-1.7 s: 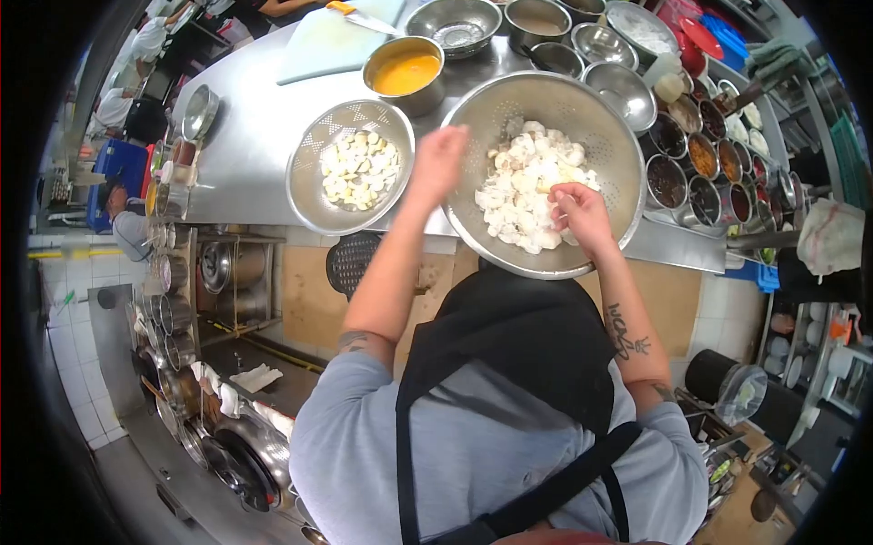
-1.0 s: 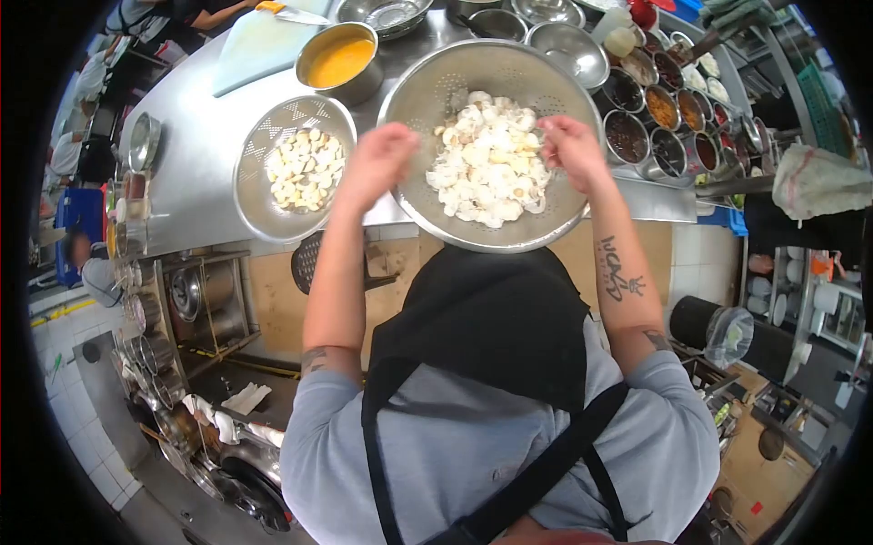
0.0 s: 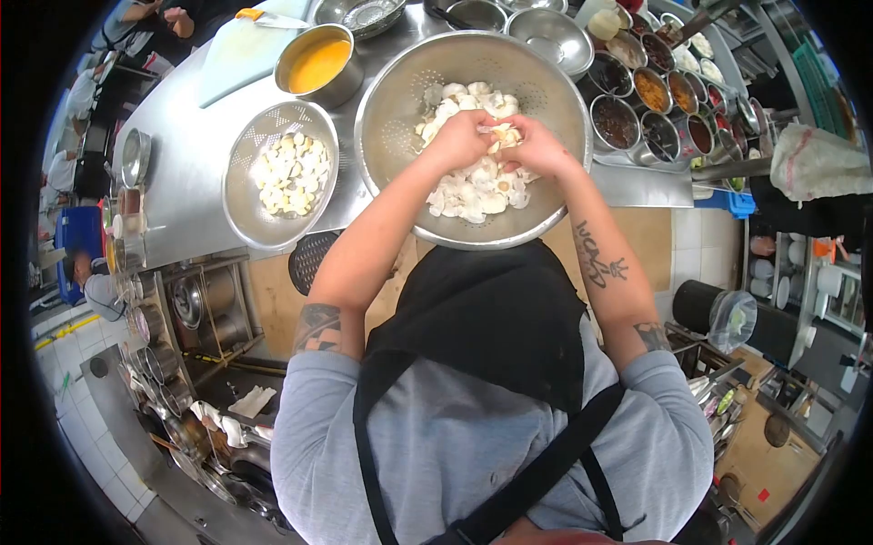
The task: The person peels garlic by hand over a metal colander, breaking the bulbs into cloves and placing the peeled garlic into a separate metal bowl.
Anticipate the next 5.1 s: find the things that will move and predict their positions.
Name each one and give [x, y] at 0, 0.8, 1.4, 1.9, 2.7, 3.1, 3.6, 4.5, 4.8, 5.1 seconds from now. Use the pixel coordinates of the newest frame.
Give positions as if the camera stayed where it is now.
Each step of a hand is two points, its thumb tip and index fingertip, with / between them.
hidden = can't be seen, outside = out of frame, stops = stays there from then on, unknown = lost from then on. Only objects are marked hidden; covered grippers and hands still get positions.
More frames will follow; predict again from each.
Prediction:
handful of garlic cloves: [503, 136] [484, 139] [471, 123] hidden hidden hidden hidden hidden hidden hidden
left hand: [495, 137]/[490, 131] [452, 117]/[464, 129] [462, 182]/[459, 184] [468, 176]/[471, 164] [482, 149]/[487, 146] [499, 153]/[495, 141] [503, 143]/[502, 130] [463, 70]/[463, 64] [425, 93]/[424, 89] [423, 121]/[427, 117]
right hand: [498, 155]/[493, 133] [493, 105]/[463, 119] [469, 89]/[455, 106] [311, 82]/[306, 115] [502, 131]/[494, 113] [506, 136]/[502, 120] [516, 124]/[521, 120] [504, 121]/[498, 112] [511, 159]/[491, 155] [498, 163]/[488, 160]

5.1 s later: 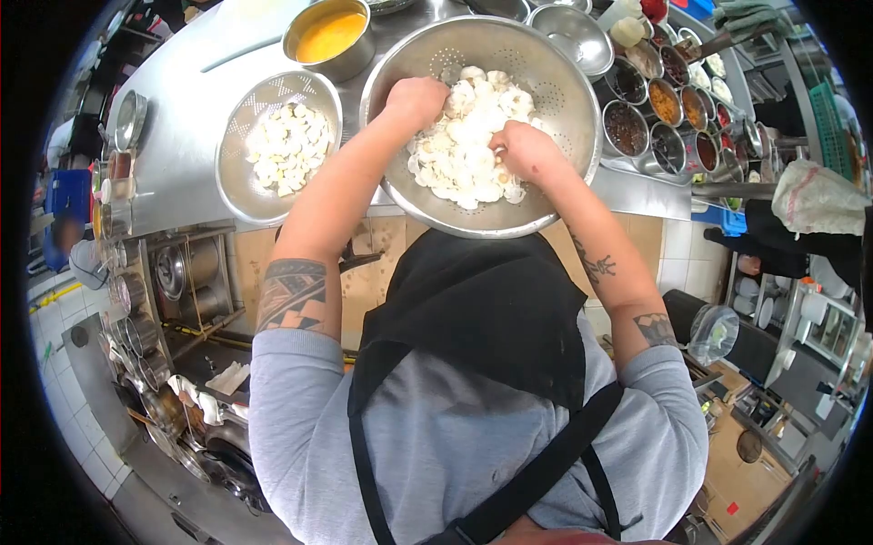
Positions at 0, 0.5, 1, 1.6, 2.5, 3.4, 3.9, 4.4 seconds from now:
peeled garlic cloves: hidden hidden [471, 110] [459, 124] [453, 119] hidden hidden hidden
left hand: [432, 104]/[437, 100] [433, 102]/[430, 96] [479, 118]/[480, 115] [469, 109]/[479, 111] [455, 118]/[461, 105] [319, 85]/[331, 97] [398, 96]/[387, 89] [488, 115]/[471, 110]
right hand: [505, 155]/[495, 151] [509, 158]/[496, 151] [486, 156]/[492, 152] [491, 150]/[495, 149] [513, 179]/[514, 178] [471, 151]/[484, 142] [476, 160]/[486, 163] [487, 139]/[489, 140]

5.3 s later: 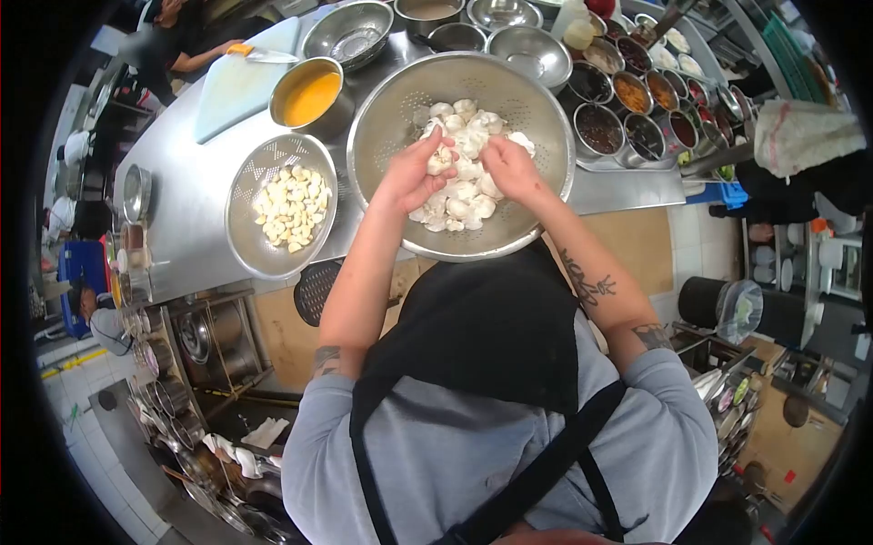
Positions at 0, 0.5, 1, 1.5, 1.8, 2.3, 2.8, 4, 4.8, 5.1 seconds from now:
white garlic bulb: [439, 161] [457, 153] [459, 150] [454, 143] [463, 142] [454, 153] [461, 146] [462, 145] stops
left hand: [438, 133]/[450, 144] [445, 133]/[464, 127] [450, 133]/[465, 135] [466, 140]/[462, 135] [457, 143]/[463, 149] [445, 129]/[456, 130] [455, 139]/[460, 135] [445, 143]/[455, 140] [447, 133]/[454, 126] [435, 133]/[456, 135]
right hand: [481, 151]/[485, 162] [453, 138]/[452, 132] [471, 134]/[460, 133] [461, 122]/[462, 126] [462, 136]/[459, 138] [466, 142]/[464, 152] [461, 141]/[475, 131] [451, 142]/[456, 138] [453, 132]/[459, 135] [459, 138]/[457, 135]

